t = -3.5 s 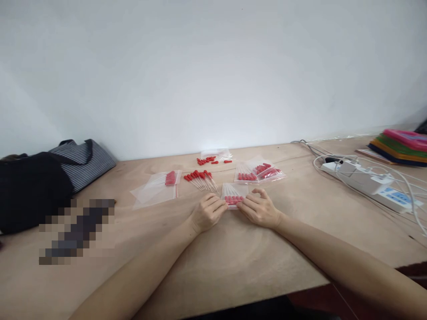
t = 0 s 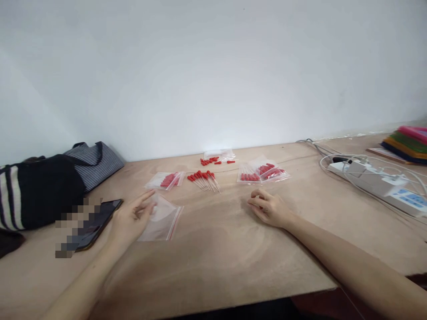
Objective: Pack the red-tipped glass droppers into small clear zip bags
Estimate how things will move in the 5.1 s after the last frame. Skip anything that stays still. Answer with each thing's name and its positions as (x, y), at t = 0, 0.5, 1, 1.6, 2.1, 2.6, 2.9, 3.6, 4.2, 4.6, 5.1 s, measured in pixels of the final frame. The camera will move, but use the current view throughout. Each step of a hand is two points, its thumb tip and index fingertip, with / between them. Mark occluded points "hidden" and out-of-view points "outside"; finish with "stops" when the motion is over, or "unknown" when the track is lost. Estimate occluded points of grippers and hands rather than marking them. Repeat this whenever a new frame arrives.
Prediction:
clear zip bag with red seal: (159, 219) (206, 219) (208, 217) (206, 218) (202, 214) (201, 213) (200, 214) (200, 213) (202, 213) (205, 212) (208, 218)
red-tipped glass dropper: hidden hidden hidden hidden hidden (214, 182) (214, 182) (226, 189) (238, 195) (221, 207) (212, 223)
left hand: (159, 204)/(157, 193) (198, 221)/(198, 207) (225, 234)/(220, 202) (225, 234)/(220, 201) (220, 229)/(215, 196) (215, 223)/(212, 199) (216, 223)/(213, 200) (216, 225)/(214, 201) (217, 224)/(213, 200) (220, 224)/(219, 200) (213, 241)/(215, 205)
right hand: (254, 207)/(249, 205) (248, 209)/(244, 208) (235, 217)/(229, 215) (238, 234)/(226, 221) (232, 245)/(211, 220) (225, 219)/(218, 211) (218, 179)/(221, 175) unknown

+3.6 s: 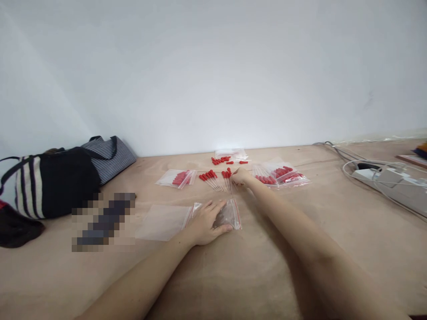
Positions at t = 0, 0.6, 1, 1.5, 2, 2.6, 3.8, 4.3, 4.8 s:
clear zip bag with red seal: (218, 215) (219, 215) (222, 214) (225, 220) stops
red-tipped glass dropper: (242, 190) (256, 198) (238, 209) (229, 226) (225, 228) (225, 228) (225, 228) (225, 228) hidden
red-tipped glass dropper: hidden (234, 182) (234, 182) (234, 182) (234, 182) (234, 182) (230, 218) (222, 224) hidden
left hand: (232, 227)/(228, 202) (232, 227)/(227, 201) (236, 227)/(233, 201) (229, 245)/(230, 207) (220, 252)/(222, 212) (223, 250)/(229, 219) (224, 249)/(227, 208) (223, 249)/(226, 208) unknown

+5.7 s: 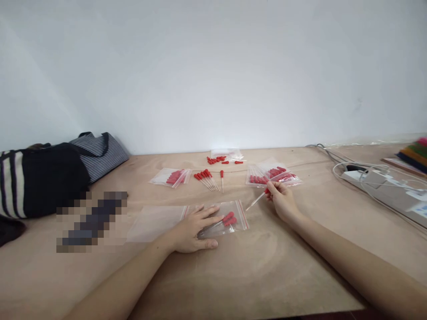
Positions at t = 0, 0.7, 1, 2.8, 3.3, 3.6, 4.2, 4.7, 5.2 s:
red-tipped glass dropper: (258, 199) (256, 198) (233, 209) hidden hidden hidden hidden hidden hidden
red-tipped glass dropper: (222, 180) (222, 180) (222, 180) (241, 179) (253, 198) (245, 199) (225, 214) hidden hidden
right hand: (268, 181)/(268, 187) (267, 183)/(268, 188) (243, 197)/(246, 199) (244, 167)/(246, 166) (261, 184)/(264, 184) (255, 187)/(260, 189) (231, 207)/(234, 207) (235, 189)/(236, 191) (213, 188)/(217, 183)

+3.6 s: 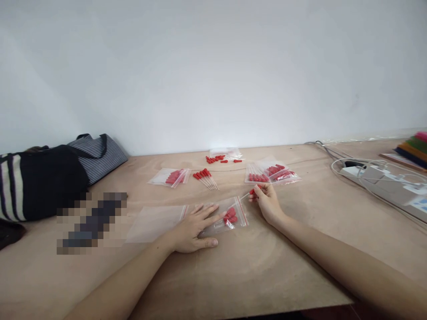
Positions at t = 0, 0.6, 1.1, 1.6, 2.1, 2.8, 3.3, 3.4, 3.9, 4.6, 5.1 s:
clear zip bag with red seal: (222, 216) (221, 216) (223, 216) hidden hidden (222, 216) (221, 216) (221, 216) (222, 216) (222, 216) (243, 229)
red-tipped glass dropper: (244, 197) (224, 213) hidden hidden hidden hidden hidden hidden hidden hidden hidden
red-tipped glass dropper: (211, 179) (211, 179) (211, 179) (211, 178) (244, 172) (248, 193) (232, 200) (231, 200) (230, 205) (224, 209) hidden
right hand: (253, 185)/(258, 187) (230, 206)/(233, 206) (234, 188)/(235, 190) (212, 187)/(215, 182) (234, 181)/(239, 173) (246, 191)/(252, 189) (236, 193)/(232, 199) (236, 194)/(232, 199) (239, 200)/(239, 195) (233, 203)/(231, 205) (261, 214)/(253, 212)

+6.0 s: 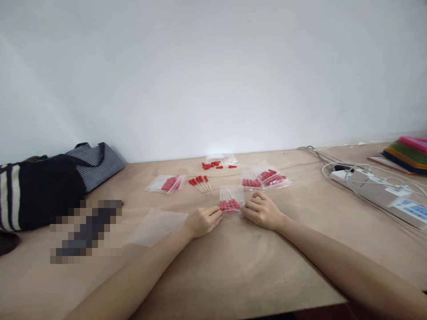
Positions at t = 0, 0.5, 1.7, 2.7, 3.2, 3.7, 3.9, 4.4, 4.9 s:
left hand: (222, 217)/(223, 216) (223, 211)/(223, 212) (220, 210)/(220, 212) (221, 211)/(220, 214) (223, 211)/(225, 211) (224, 210)/(229, 211) (224, 210)/(229, 211) (224, 210)/(230, 210) (221, 207)/(225, 209)
right hand: (244, 210)/(243, 212) (246, 208)/(243, 212) (245, 206)/(243, 208) (240, 208)/(240, 209) (235, 207)/(236, 210) (232, 208)/(232, 211) (230, 208)/(229, 211) (231, 209)/(230, 211) (236, 208)/(233, 209)

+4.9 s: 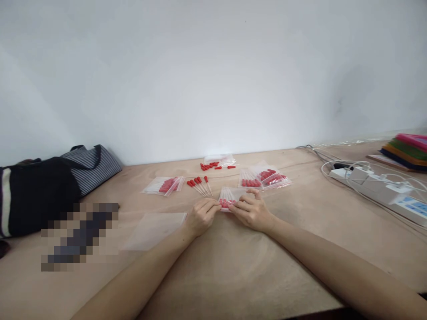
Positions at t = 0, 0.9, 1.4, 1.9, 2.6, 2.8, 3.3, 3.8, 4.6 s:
clear zip bag with red seal: (231, 199) (236, 198) (234, 196) (200, 199) (160, 202) (159, 198) stops
clear zip bag with red seal: (154, 231) (154, 231) (154, 231) (154, 231) (154, 231) (154, 231) (179, 240) (202, 213) (201, 214)
red-tipped glass dropper: (208, 185) (208, 185) (208, 185) (208, 185) (208, 185) (208, 185) (208, 185) (208, 185) (234, 187)
left hand: (219, 208)/(224, 210) (225, 198)/(223, 198) (228, 186)/(225, 182) unknown
right hand: (235, 208)/(232, 210) (252, 198)/(252, 204) (252, 196)/(251, 192) (248, 201)/(245, 193) (247, 205)/(242, 203) (247, 205)/(242, 205) (247, 206)/(242, 206) (225, 194)/(222, 193) (235, 180)/(237, 170)

